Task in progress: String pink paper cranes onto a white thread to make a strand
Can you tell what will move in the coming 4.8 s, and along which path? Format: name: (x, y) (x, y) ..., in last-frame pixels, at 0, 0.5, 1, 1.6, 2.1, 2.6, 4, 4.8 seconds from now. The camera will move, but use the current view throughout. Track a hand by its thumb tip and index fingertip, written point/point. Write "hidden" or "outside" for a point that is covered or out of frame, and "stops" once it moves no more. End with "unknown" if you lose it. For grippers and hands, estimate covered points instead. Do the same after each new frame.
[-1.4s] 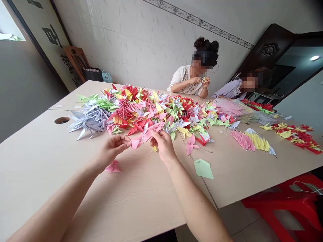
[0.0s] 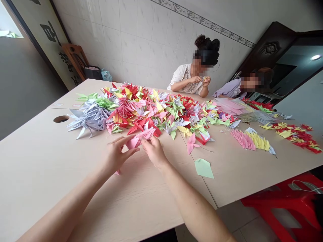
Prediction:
strand of pink paper cranes on white thread: (141, 138) (137, 137) (141, 137) (160, 126) (167, 125) (175, 123) hidden (145, 136)
pink paper crane: (118, 172) (118, 172) (118, 172) (118, 172) (122, 156) (125, 140) (128, 144) (128, 145)
left hand: (138, 147)/(136, 137) (135, 143)/(134, 135) (138, 146)/(137, 138) (114, 166)/(120, 151) unknown

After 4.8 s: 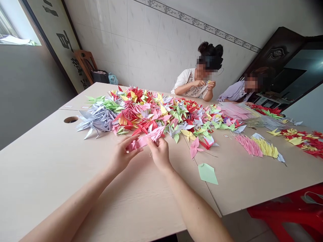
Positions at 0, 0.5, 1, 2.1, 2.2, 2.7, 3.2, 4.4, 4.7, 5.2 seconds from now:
strand of pink paper cranes on white thread: (149, 138) (145, 141) (142, 143) (134, 144) (133, 142) (136, 145) (136, 146) (134, 147) (135, 140) (139, 126)
left hand: (144, 147)/(141, 136) (141, 148)/(143, 137) (141, 149)/(140, 139) (140, 148)/(137, 143) (140, 147)/(136, 143) (141, 149)/(137, 143) (140, 150)/(138, 144) (134, 149)/(136, 144) (140, 145)/(140, 141) (121, 133)/(147, 120)
right hand: (147, 138)/(148, 140) (138, 144)/(137, 145) (143, 140)/(141, 145) (149, 140)/(149, 143) (147, 142)/(148, 145) (153, 136)/(153, 139) (165, 130)/(165, 134) (181, 130)/(180, 132) (180, 101)/(179, 106) outside

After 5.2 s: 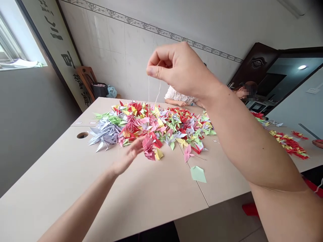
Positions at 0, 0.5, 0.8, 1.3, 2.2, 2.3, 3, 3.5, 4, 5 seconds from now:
strand of pink paper cranes on white thread: (149, 147) (146, 161) (150, 161) (143, 166) (139, 145) (138, 142) (143, 141) (151, 135) (151, 133) (146, 148)
left hand: (135, 149)/(150, 137) (150, 135)/(157, 138) (153, 140)/(161, 142) (141, 144)/(146, 142) (132, 128)/(138, 125) (132, 126)/(136, 123) (137, 128)/(141, 125) (149, 129)/(149, 125) (152, 139)/(152, 138) (146, 152)/(149, 151)
right hand: (147, 73)/(151, 79) (149, 78)/(152, 83) (156, 79)/(157, 85) (155, 129)/(154, 126) (146, 152)/(143, 144) (146, 148)/(143, 141) (145, 145)/(147, 138) (152, 141)/(156, 135) (155, 141)/(158, 134) (153, 141)/(151, 138)

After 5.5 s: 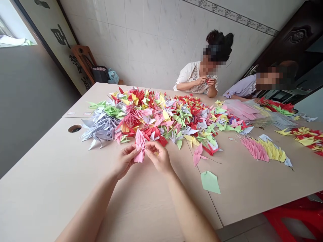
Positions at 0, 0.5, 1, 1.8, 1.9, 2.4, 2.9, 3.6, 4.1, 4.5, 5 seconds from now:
strand of pink paper cranes on white thread: (140, 146) (140, 148) (139, 152) (140, 155) (140, 155) (142, 156) (143, 156) (142, 155) (141, 156) (142, 150) (140, 153)
left hand: (141, 148)/(143, 147) (142, 152)/(142, 149) (141, 153)/(139, 144) (142, 153)/(142, 145) (142, 154)/(142, 146) (142, 158)/(144, 148) (144, 159)/(142, 156) (145, 157)/(146, 150) (146, 158)/(143, 153) (144, 152)/(140, 144) (142, 151)/(144, 148)
right hand: (146, 149)/(145, 145) (145, 151)/(142, 149) (144, 154)/(142, 152) (144, 156)/(142, 154) (145, 155)/(143, 154) (147, 157)/(144, 155) (148, 157)/(147, 157) (146, 154)/(145, 156) (147, 155)/(147, 157) (147, 151)/(146, 154) (146, 150)/(144, 153)

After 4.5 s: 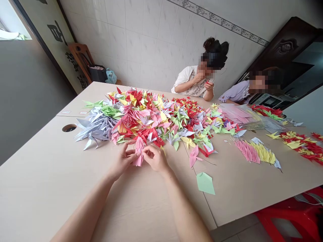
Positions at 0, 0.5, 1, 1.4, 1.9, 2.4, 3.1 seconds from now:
left hand: (141, 153)/(137, 145) (140, 152)/(141, 149) (140, 155)/(140, 147) (143, 157)/(139, 153) (142, 155)/(140, 156) (142, 155)/(141, 158) (143, 157)/(142, 160)

